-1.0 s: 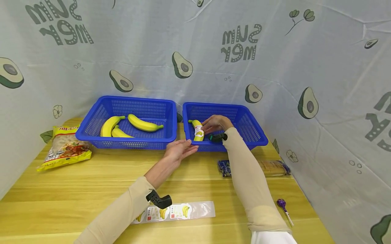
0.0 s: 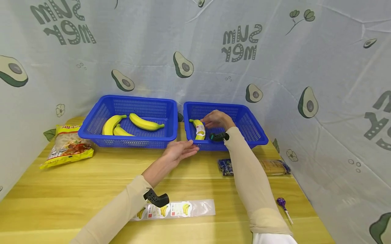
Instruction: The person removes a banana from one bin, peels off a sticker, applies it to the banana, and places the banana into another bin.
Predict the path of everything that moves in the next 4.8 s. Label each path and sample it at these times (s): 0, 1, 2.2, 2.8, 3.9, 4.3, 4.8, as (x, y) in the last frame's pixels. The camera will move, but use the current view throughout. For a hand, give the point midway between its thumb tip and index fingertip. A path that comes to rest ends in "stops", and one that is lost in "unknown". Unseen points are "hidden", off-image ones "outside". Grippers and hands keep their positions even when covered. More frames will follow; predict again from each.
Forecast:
left hand: (200, 143) (159, 149) (99, 133) (90, 130) stops
right hand: (209, 120) (198, 104) (165, 104) (154, 106) (153, 111) (154, 116) (153, 118)

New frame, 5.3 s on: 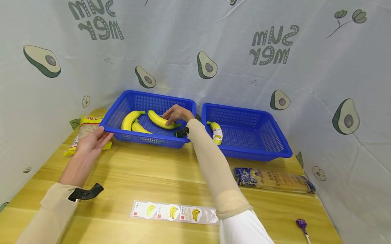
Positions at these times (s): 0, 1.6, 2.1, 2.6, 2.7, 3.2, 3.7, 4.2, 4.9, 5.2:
yellow banana: (161, 122) (176, 119) (181, 131) (186, 145) (188, 148) (193, 159) (193, 167) (194, 178) (195, 182) (195, 182)
right hand: (170, 121) (187, 118) (196, 129) (203, 144) (205, 146) (210, 157) (211, 167) (212, 179) (212, 182) (212, 182)

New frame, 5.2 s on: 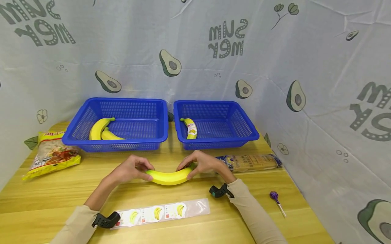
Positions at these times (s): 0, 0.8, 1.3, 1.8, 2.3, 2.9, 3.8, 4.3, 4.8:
left hand: (160, 176) (161, 176) (161, 175) (158, 175) (157, 195) (172, 211) (171, 214) (172, 210) (175, 209)

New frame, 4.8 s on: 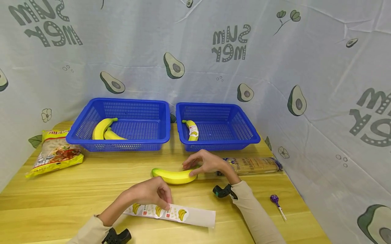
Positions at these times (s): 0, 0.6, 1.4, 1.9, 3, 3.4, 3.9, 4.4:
strip of sticker backing paper: (167, 212) (168, 202) stops
white sticker with banana picture: (177, 213) (179, 201) (181, 200) stops
left hand: (176, 209) (177, 199) (179, 198) (179, 200) stops
right hand: (193, 173) (193, 169) (187, 193) (182, 200) (183, 202) (186, 202) (190, 201) (191, 199)

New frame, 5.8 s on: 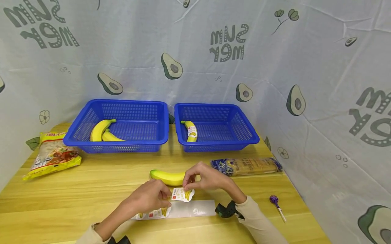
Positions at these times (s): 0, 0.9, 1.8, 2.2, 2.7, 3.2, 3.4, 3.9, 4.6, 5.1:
white sticker with banana picture: (183, 195) (180, 184) (177, 178) stops
left hand: (178, 207) (178, 184) (174, 177) (173, 178) (173, 178) (174, 178) (176, 179) (182, 180) (177, 183) (176, 182)
right hand: (191, 191) (191, 181) (189, 174) (188, 175) (189, 175) (187, 177) (186, 178) (184, 180) (185, 181) (188, 182)

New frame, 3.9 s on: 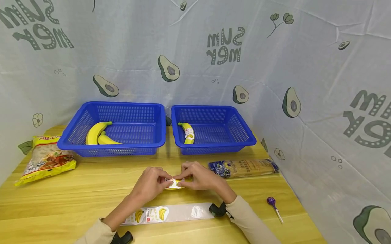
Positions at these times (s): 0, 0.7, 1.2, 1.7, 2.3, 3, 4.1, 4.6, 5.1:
yellow banana: (173, 183) (172, 182) (172, 182) (171, 182) (170, 184) (174, 176) (181, 150) (193, 144) (199, 131)
white sticker with banana picture: (174, 184) (174, 182) (175, 183) (175, 183) (175, 185) (181, 173) (184, 148) (195, 139) (201, 126)
left hand: (179, 183) (175, 185) (174, 185) (173, 184) (173, 189) (179, 182) (189, 165) (191, 154) (189, 150)
right hand: (182, 182) (183, 183) (186, 184) (185, 183) (185, 181) (198, 169) (196, 147) (206, 135) (210, 123)

